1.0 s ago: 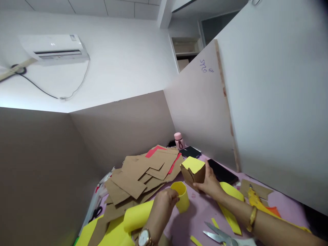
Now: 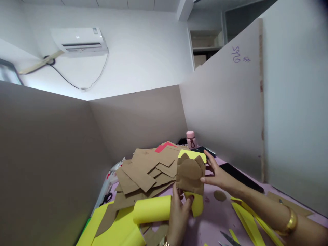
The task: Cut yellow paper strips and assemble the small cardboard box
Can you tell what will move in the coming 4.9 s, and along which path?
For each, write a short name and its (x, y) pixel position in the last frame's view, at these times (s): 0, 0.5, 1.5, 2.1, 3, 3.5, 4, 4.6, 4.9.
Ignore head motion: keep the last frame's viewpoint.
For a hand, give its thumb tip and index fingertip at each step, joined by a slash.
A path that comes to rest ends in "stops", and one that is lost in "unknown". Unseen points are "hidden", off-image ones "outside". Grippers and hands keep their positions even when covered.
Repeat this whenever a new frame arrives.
short wide yellow paper loop: (197, 205) (198, 207) (200, 206) (194, 209) (200, 207) (203, 206) (198, 213) (195, 215) (195, 215)
small cardboard box with yellow top: (191, 172) (190, 177) (192, 180) stops
long yellow paper tube: (152, 210) (152, 210) (152, 210) (152, 210) (152, 210) (152, 210) (152, 210) (161, 189) (164, 180)
right hand: (199, 177)/(204, 150) (201, 185)/(197, 152) (210, 185)/(195, 152) (214, 183)/(192, 153) stops

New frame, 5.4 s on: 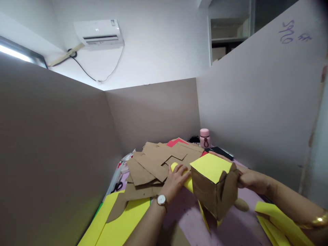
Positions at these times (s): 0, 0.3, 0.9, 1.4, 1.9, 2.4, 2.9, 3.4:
short wide yellow paper loop: (209, 220) (209, 220) (209, 220) (218, 212) (210, 198) (209, 198) (215, 202) outside
small cardboard box with yellow top: (214, 184) (215, 184) (214, 184) (209, 181) (231, 163) (234, 173) (241, 179) (241, 179)
long yellow paper tube: (186, 178) (185, 180) (174, 185) (169, 195) stops
left hand: (184, 179)/(193, 173) (186, 180)/(193, 174) (174, 187)/(181, 177) (221, 212)/(188, 186) (212, 208)/(193, 187) (210, 206)/(189, 186) (215, 214)/(201, 189) outside
right hand: (241, 189)/(214, 153) (242, 190)/(214, 153) (241, 188)/(212, 153) (240, 187)/(209, 151) (241, 169)/(248, 147) (247, 182)/(250, 153) (221, 206)/(221, 216) outside

